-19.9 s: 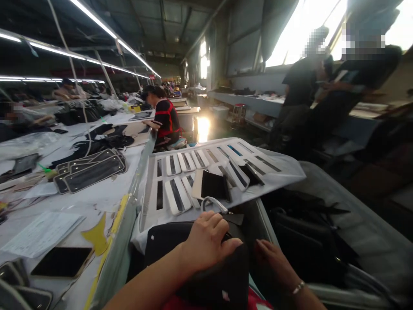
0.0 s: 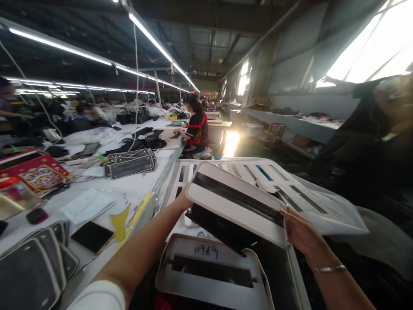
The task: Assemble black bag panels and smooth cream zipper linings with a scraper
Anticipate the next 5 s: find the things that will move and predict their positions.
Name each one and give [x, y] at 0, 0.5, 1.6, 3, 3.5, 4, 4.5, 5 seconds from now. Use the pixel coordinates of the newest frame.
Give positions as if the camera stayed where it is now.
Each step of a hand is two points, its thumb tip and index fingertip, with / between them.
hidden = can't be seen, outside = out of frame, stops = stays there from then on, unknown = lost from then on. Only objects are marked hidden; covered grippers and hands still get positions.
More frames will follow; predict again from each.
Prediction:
black bag body with cream interior: [212, 271] [212, 271] [212, 271] [206, 308] outside hidden hidden hidden
long cream zipper panel with black pocket: [237, 202] [220, 203] [215, 206] [212, 269] [212, 268] [211, 266] [209, 266] [213, 263]
left hand: [206, 194]/[202, 185] [188, 189]/[191, 188] [190, 207]/[186, 195] [153, 248]/[159, 249] [169, 262]/[169, 245] [165, 264]/[169, 250] [165, 263]/[166, 255] [161, 258]/[159, 268]
right hand: [279, 212]/[276, 205] [288, 198]/[266, 200] [236, 196]/[242, 209] [206, 242]/[216, 245] [201, 245]/[211, 245] [182, 272]/[174, 260] [171, 283]/[165, 257] [171, 284]/[166, 257]

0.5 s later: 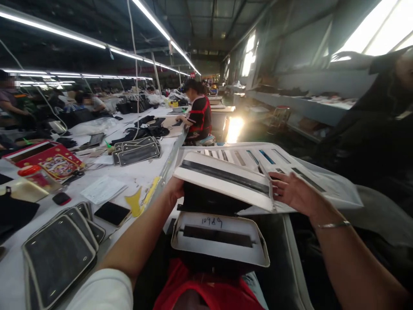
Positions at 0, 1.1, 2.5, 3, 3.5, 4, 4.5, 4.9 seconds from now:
black bag body with cream interior: [219, 241] [219, 241] [214, 267] [211, 272] hidden hidden hidden hidden
long cream zipper panel with black pocket: [225, 179] [220, 180] [218, 234] [218, 234] [217, 231] [215, 232] [219, 230] [222, 232]
left hand: [195, 167]/[197, 167] [198, 180]/[194, 172] [167, 219]/[172, 220] [181, 230]/[180, 217] [178, 231]/[181, 222] [178, 230]/[178, 225] [175, 226]/[173, 234] [175, 226]/[174, 235]
right hand: [288, 171]/[267, 175] [240, 172]/[245, 184] [212, 214]/[221, 217] [208, 217]/[217, 217] [193, 235]/[185, 227] [184, 244]/[178, 226] stops

